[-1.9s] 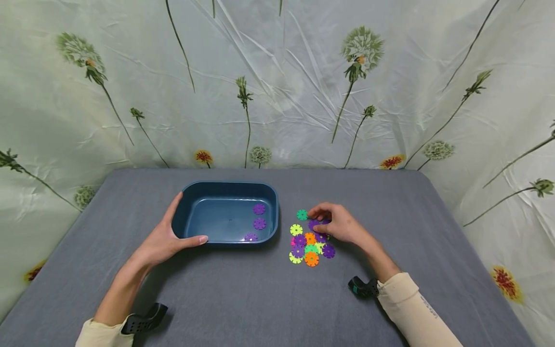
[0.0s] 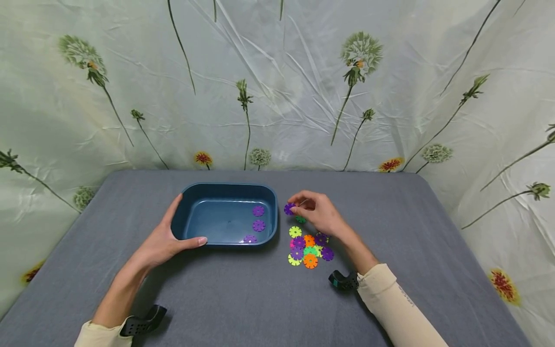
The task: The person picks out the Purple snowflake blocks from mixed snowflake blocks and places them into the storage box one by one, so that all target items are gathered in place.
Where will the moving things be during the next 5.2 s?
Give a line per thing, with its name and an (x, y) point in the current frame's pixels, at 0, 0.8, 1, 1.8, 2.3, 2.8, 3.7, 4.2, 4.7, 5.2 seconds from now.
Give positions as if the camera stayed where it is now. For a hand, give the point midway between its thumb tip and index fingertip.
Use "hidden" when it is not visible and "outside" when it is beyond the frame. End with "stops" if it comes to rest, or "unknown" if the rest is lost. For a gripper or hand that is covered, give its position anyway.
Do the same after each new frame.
purple snowflake block: (290, 208) (278, 203) (276, 204) (262, 202) (255, 202) (248, 203) (244, 209) stops
right hand: (288, 208) (278, 202) (276, 202) (262, 199) (254, 201) (247, 201) (242, 207) (244, 206) (247, 204) (256, 202)

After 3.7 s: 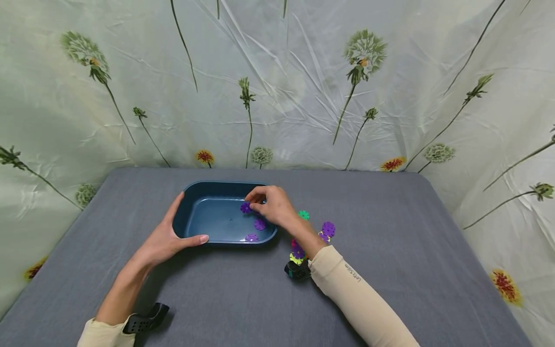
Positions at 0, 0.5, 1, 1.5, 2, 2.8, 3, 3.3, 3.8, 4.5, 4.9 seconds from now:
right hand: (244, 205) (246, 205) (249, 202) (258, 200) (269, 201) (285, 202) (289, 203) (294, 206) (303, 210) (314, 216) (319, 221)

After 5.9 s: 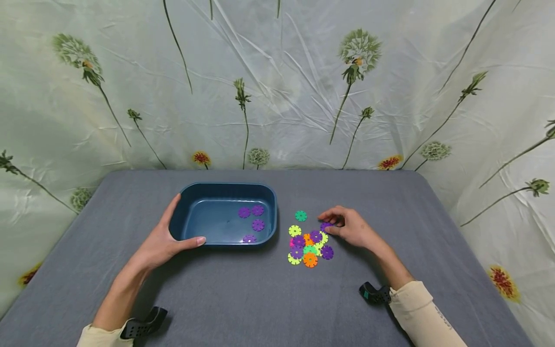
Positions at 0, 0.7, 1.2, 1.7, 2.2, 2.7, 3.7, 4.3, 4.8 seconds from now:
purple snowflake block: (326, 227) (326, 226) (317, 222) (307, 216) (299, 212) (292, 209) (270, 203) (259, 205) (251, 207)
right hand: (321, 226) (323, 223) (315, 220) (307, 216) (300, 212) (293, 209) (270, 201) (258, 203) (251, 205)

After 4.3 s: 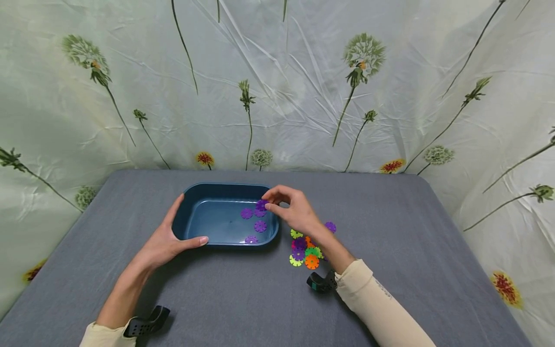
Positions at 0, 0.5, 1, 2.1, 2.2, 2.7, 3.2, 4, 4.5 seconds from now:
purple snowflake block: (262, 205) (254, 207) (249, 208) (245, 224) stops
right hand: (261, 204) (253, 205) (246, 208) (242, 222) (243, 221) (244, 216) (251, 212) (274, 204) (282, 208)

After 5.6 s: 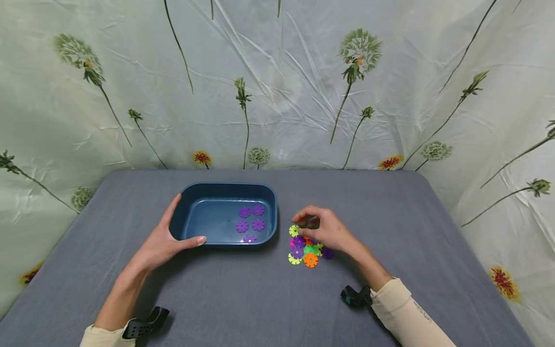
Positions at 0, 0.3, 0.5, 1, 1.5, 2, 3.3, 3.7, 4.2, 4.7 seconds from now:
purple snowflake block: (298, 241) (298, 241) (298, 241) (299, 240) (298, 236) (294, 230) (276, 205) (268, 202) (256, 202) (246, 202)
right hand: (293, 229) (294, 238) (294, 240) (293, 240) (294, 234) (292, 230) (273, 204) (266, 201) (254, 200) (244, 201)

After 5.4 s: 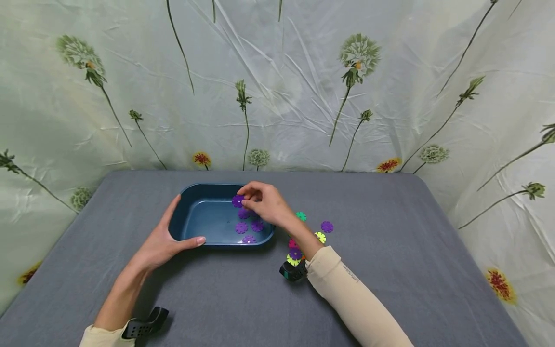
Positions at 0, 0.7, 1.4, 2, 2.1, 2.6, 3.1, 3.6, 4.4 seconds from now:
purple snowflake block: (238, 201) (233, 200) (230, 206) (229, 212) stops
right hand: (236, 200) (231, 200) (228, 204) (230, 205) (229, 205) (229, 205) (237, 203) (248, 202) (267, 206)

